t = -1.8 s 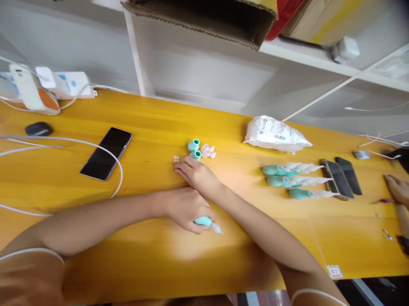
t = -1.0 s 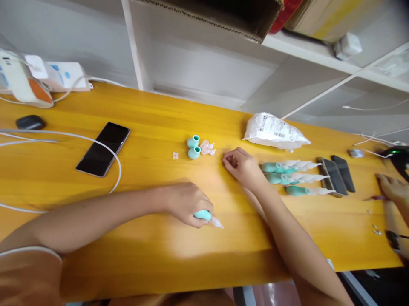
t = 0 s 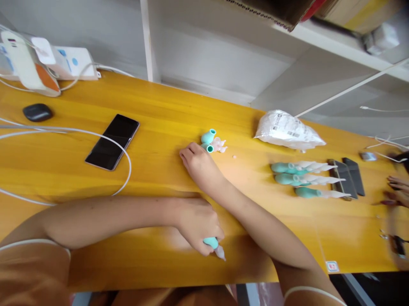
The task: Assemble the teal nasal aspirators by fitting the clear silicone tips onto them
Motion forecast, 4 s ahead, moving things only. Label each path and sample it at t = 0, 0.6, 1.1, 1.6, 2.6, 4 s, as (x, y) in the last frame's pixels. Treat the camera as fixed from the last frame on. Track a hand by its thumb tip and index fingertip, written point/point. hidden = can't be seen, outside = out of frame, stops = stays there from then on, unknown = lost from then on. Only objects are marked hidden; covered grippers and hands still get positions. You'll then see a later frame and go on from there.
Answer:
teal aspirator bulb: (211, 242) (211, 242) (211, 239) (214, 223) (216, 191) (205, 175)
clear silicone tip: (221, 254) (222, 254) (224, 251) (237, 239) (243, 191) (225, 174)
clear plastic aspirator chamber: (217, 248) (218, 248) (220, 245) (228, 232) (232, 191) (213, 176)
left hand: (209, 250)/(205, 242) (209, 248)/(207, 241) (210, 247)/(208, 240) (219, 237)/(221, 232) (226, 196)/(228, 192) (227, 180)/(219, 173)
right hand: (185, 155)/(180, 161) (214, 173)/(209, 176) (237, 155)/(235, 154) (245, 150)/(238, 151) (248, 153)/(244, 152) (227, 181)/(223, 169)

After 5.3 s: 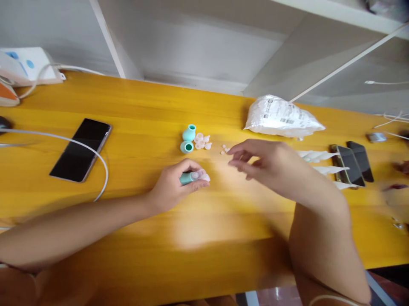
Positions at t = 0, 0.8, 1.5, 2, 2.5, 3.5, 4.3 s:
teal aspirator bulb: (187, 178) (191, 192) (194, 184) (197, 190) (205, 209) hidden (187, 162)
clear silicone tip: (205, 178) (215, 156) (211, 156) stops
clear plastic aspirator chamber: (196, 176) (204, 191) (209, 178) (215, 186) (206, 154) (201, 156) (201, 156)
left hand: (211, 183)/(199, 176) (209, 204)/(203, 193) (204, 189)/(200, 178) (214, 198)/(195, 184) (214, 220)/(209, 207) (194, 182)/(194, 187) (184, 161)/(186, 162)
right hand: (228, 163)/(227, 160) (220, 160)/(215, 159) (219, 154)/(224, 162) (212, 195)/(214, 192) (209, 156)/(202, 155) (217, 150)/(199, 149) (191, 149)/(187, 152)

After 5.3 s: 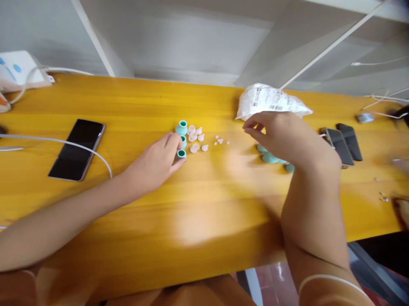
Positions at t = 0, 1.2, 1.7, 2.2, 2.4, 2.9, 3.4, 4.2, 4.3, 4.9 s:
teal aspirator bulb: hidden hidden (230, 176) (198, 194) (199, 193) (196, 193) (190, 194) (175, 186) (175, 183) (179, 186)
clear silicone tip: hidden hidden (252, 162) (200, 162) (200, 161) (200, 164) (205, 171) (193, 181) (194, 179) (197, 184)
clear plastic aspirator chamber: hidden hidden (245, 168) (199, 173) (200, 173) (199, 174) (201, 178) (181, 181) (181, 177) (185, 181)
left hand: (179, 157)/(177, 151) (196, 199)/(190, 204) (202, 205)/(204, 184) (207, 188)/(206, 190) (207, 186)/(208, 189) (205, 186)/(202, 191) (203, 187)/(201, 188) (198, 188)/(194, 180) (197, 185)/(192, 178) (199, 189)/(194, 184)
right hand: (251, 127)/(244, 129) (291, 141)/(290, 137) (258, 157)/(253, 163) (212, 186)/(207, 188) (209, 180)/(206, 193) (227, 147)/(225, 151) (206, 164)/(206, 166) (199, 192)/(196, 176) (200, 184)/(194, 171) (211, 183)/(210, 183)

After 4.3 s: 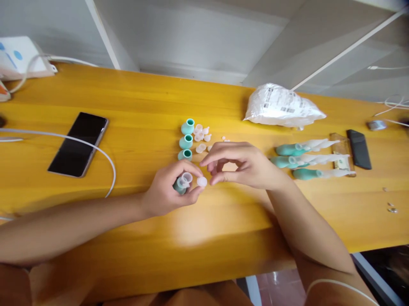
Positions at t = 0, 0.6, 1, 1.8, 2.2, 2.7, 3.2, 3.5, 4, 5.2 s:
teal aspirator bulb: (180, 184) (184, 187) (186, 185) (184, 182) (184, 185) (193, 186) (190, 196) (195, 202) (198, 213) hidden
clear silicone tip: (202, 182) (204, 187) (205, 186) (204, 184) (218, 162) (215, 161) stops
clear plastic aspirator chamber: (187, 178) (191, 182) (191, 180) (190, 177) (192, 180) (206, 182) (207, 192) (209, 199) (216, 159) (204, 160)
tiny translucent valve: hidden (212, 185) (235, 144) stops
left hand: (203, 188)/(199, 180) (204, 192)/(200, 186) (205, 190)/(200, 185) (211, 192)/(195, 181) (205, 189)/(195, 187) (206, 191)/(209, 187) (212, 199)/(206, 181) (216, 224)/(202, 190) (200, 233)/(207, 210) (181, 179)/(189, 185)
right hand: (208, 187)/(201, 173) (219, 187)/(218, 187) (242, 144)/(240, 148) (213, 199)/(206, 195) (220, 167)/(218, 168) (217, 164)/(218, 161) (211, 194)/(198, 196) (214, 207)/(206, 207) (213, 167)/(213, 164) (256, 145)/(245, 142)

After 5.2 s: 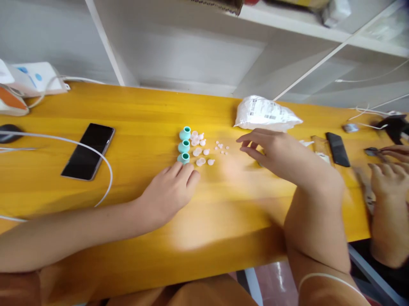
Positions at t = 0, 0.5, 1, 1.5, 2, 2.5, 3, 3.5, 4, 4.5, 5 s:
teal aspirator bulb: hidden hidden hidden hidden (207, 225) (192, 202) (186, 202) (187, 206) (186, 198) (188, 207) (188, 202)
clear silicone tip: hidden hidden hidden hidden (214, 211) (205, 193) (204, 200) (204, 207) (202, 196) (205, 207) (205, 204)
clear plastic aspirator chamber: hidden hidden hidden hidden (210, 216) (199, 197) (194, 196) (197, 202) (193, 192) (197, 205) (196, 197)
left hand: (182, 179)/(188, 184) (183, 179)/(188, 181) (198, 229)/(199, 235) (196, 220)/(200, 229) (209, 230)/(208, 210) (202, 205)/(206, 205) (205, 203)/(203, 199) (204, 213)/(200, 206) (204, 200)/(200, 195) (207, 214)/(200, 206) (211, 209)/(201, 203)
right hand: (244, 147)/(236, 146) (209, 165)/(202, 159) (249, 149)/(243, 145) (292, 155)/(292, 153) (219, 205)/(215, 212) (212, 188)/(209, 188) (207, 199)/(207, 195) (211, 211)/(203, 205) (209, 201)/(204, 198) (227, 162)/(226, 163) (220, 186)/(218, 178)

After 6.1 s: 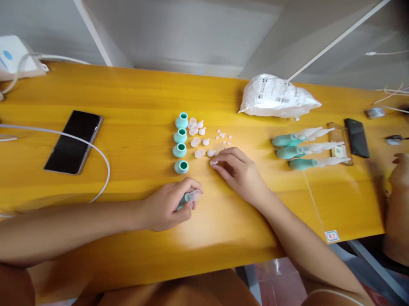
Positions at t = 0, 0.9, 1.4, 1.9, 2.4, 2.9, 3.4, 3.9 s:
teal aspirator bulb: (184, 201) (189, 200) (188, 200) (190, 198) (189, 203) (190, 200) (190, 201) (193, 220)
clear plastic aspirator chamber: (195, 195) (200, 193) (200, 194) (202, 195) (204, 203) (206, 198) (206, 198) (205, 175)
tiny translucent valve: hidden hidden (226, 181) (231, 154) stops
left hand: (192, 203)/(198, 196) (199, 206)/(199, 191) (198, 206)/(200, 194) (201, 204)/(203, 194) (204, 212)/(203, 191) (203, 209)/(195, 193) (199, 207)/(191, 197) (201, 231)/(199, 217)
right hand: (214, 166)/(211, 164) (201, 199)/(199, 192) (223, 183)/(223, 182) (233, 155)/(227, 151) (208, 207)/(210, 213) (209, 198)/(209, 210) (211, 193)/(210, 208) (210, 181)/(203, 175)

